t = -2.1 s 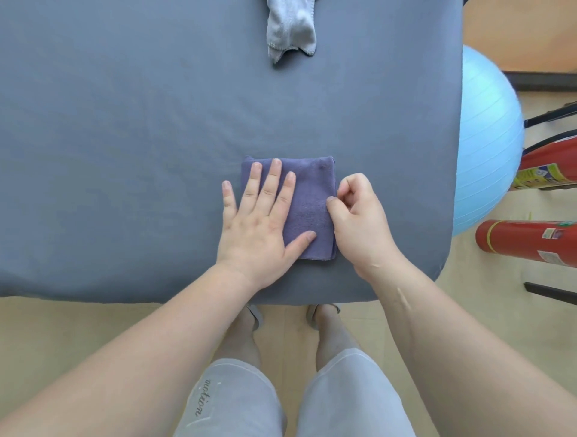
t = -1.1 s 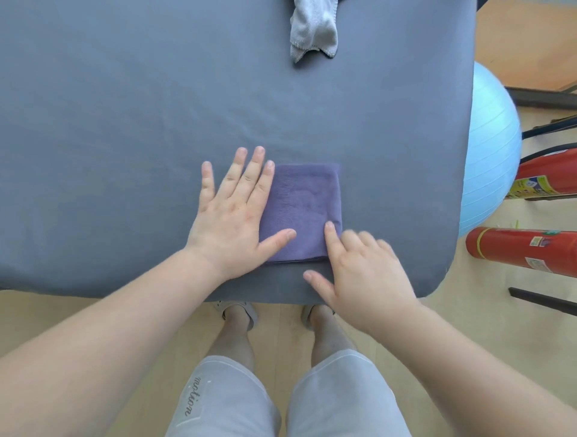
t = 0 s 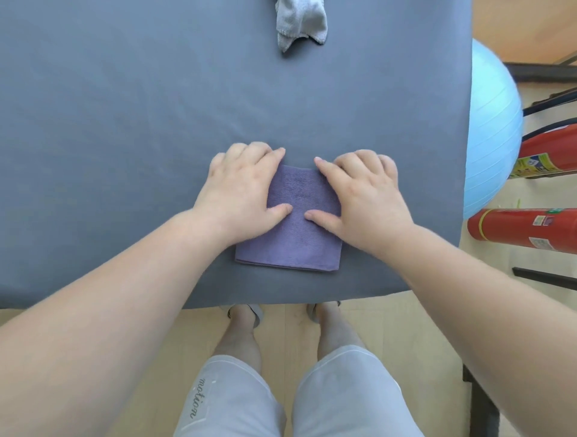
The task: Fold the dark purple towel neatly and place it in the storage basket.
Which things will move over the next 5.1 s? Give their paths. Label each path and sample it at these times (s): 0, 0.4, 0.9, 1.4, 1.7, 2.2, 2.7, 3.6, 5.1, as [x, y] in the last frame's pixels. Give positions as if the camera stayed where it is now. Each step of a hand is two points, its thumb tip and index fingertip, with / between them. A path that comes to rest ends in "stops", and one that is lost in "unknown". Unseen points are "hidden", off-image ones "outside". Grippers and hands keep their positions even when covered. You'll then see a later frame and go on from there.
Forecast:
dark purple towel: [292, 218] [298, 205] [300, 191] [296, 201] [298, 197] [296, 194] [291, 199] hidden hidden
left hand: [291, 206]/[279, 153] [277, 179]/[273, 166] [280, 196]/[276, 151] [290, 250]/[275, 193] [273, 205]/[272, 159] [295, 231]/[285, 174] [283, 202]/[286, 155] unknown
right hand: [306, 212]/[321, 161] [325, 183]/[327, 163] [343, 183]/[338, 174] [310, 249]/[324, 189] [298, 251]/[316, 189] [279, 247]/[306, 189] [314, 215]/[312, 204] unknown

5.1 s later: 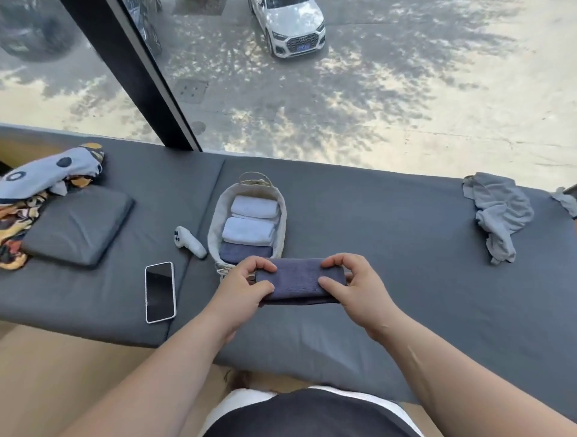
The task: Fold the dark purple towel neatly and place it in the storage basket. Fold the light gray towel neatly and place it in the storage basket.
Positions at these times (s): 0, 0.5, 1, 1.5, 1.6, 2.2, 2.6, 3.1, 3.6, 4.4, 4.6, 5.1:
dark purple towel: [299, 280] [239, 247] [243, 251] [239, 249] [241, 251] [243, 252] [241, 251] [247, 252] stops
left hand: [270, 288]/[276, 274] [218, 248]/[225, 238] [225, 252]/[232, 245] [224, 262]/[230, 250] [227, 264]/[231, 252] [230, 259]/[233, 254] [229, 261]/[222, 260] [233, 263]/[238, 243] [392, 359]/[383, 318] [550, 296]/[527, 271] [551, 274]/[528, 253] [531, 267]/[504, 255]
right hand: [321, 279]/[322, 267] [252, 248]/[254, 239] [258, 261]/[258, 252] [246, 267]/[256, 257] [248, 269]/[255, 258] [247, 278]/[258, 260] [246, 280]/[259, 258] [282, 282]/[304, 263] [473, 388]/[489, 358] outside outside [537, 293]/[528, 276]

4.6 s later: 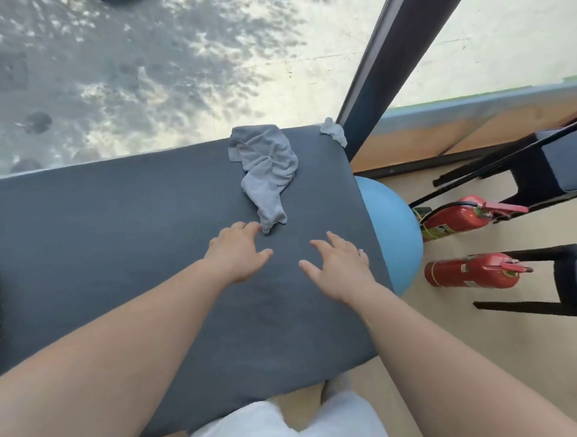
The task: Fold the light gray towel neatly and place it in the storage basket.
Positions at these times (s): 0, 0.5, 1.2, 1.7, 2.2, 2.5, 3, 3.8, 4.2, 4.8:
light gray towel: [266, 171] [266, 171] [286, 240] [316, 316] [353, 338] [329, 372] outside [290, 324] [279, 287] [277, 282]
left hand: [270, 249]/[258, 226] [287, 230]/[272, 221] [291, 303]/[290, 296] [296, 351]/[293, 354] [343, 407]/outside outside outside [249, 277]/[242, 281] [252, 246]/[246, 229] [285, 285]/[262, 261]
right hand: [302, 260]/[314, 240] [305, 252]/[307, 230] [310, 279]/[299, 272] [366, 327]/[359, 336] [464, 357]/[460, 360] [467, 366]/[472, 375] outside [339, 250]/[342, 252] [324, 227]/[322, 205] [320, 252]/[333, 223]

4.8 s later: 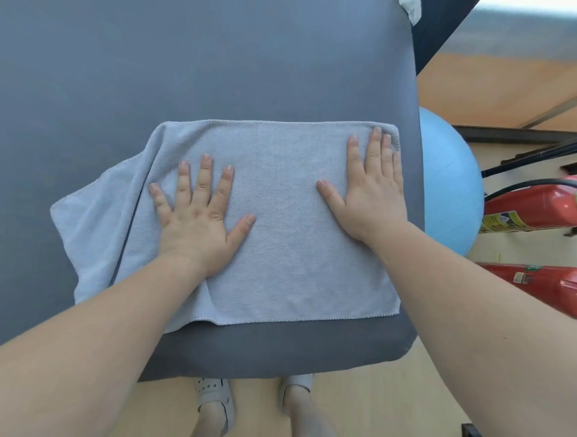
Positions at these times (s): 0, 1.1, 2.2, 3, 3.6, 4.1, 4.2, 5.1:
light gray towel: [252, 221] [207, 217] [209, 216] [143, 216] [126, 218] [166, 213] [192, 231] [288, 216]
left hand: [250, 212]/[224, 165] [47, 194]/[38, 200] [23, 248]/outside outside outside [101, 298]/[111, 280] [144, 295]/[155, 278] [344, 282]/[348, 277]
right hand: [324, 177]/[359, 137] [171, 203]/[197, 165] [158, 212]/[195, 165] [18, 215]/[45, 176] outside/[16, 134] [75, 141]/[84, 112] [123, 141]/[129, 114] [347, 157]/[344, 143]

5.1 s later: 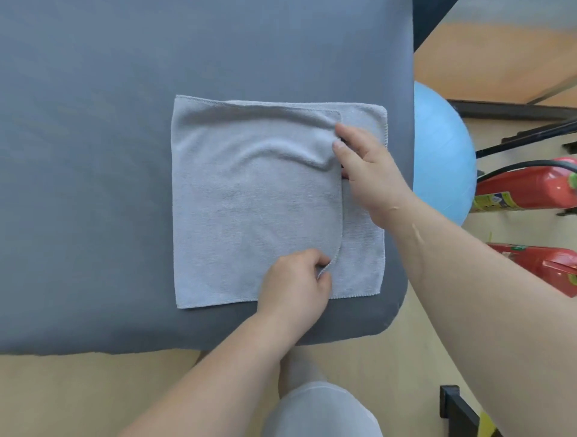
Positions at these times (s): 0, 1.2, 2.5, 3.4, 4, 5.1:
light gray towel: [275, 200] [293, 201] [284, 196] [133, 212] [126, 210] [162, 213]
left hand: [328, 265]/[333, 260] [269, 223]/[245, 186] [198, 262]/[205, 246] [202, 302]/[188, 287] [196, 303]/[195, 308] [157, 183]/[134, 135]
right hand: [334, 141]/[333, 124] [282, 177]/[296, 133] [179, 152]/[204, 120] [208, 164]/[226, 141] [222, 143]/[216, 127] [168, 197]/[189, 150]

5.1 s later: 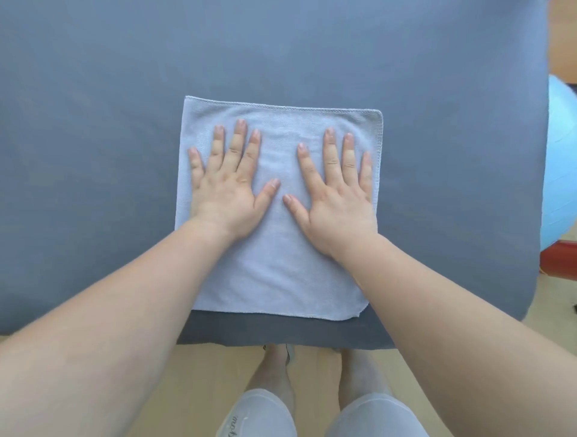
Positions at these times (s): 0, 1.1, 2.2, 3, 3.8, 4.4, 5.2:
light gray towel: [278, 209] [285, 181] [282, 218] [281, 223] [289, 221] [286, 222] [283, 224]
left hand: [274, 179]/[253, 132] [203, 74]/[220, 72] [189, 255]/[201, 260] [206, 273]/[208, 270] [255, 227]/[235, 176] [201, 213]/[169, 189] [204, 212]/[205, 209]
right hand: [287, 192]/[305, 145] [346, 79]/[349, 78] [380, 255]/[366, 256] [359, 269]/[366, 266] [320, 213]/[363, 164] [251, 226]/[287, 174] [250, 225]/[286, 174]

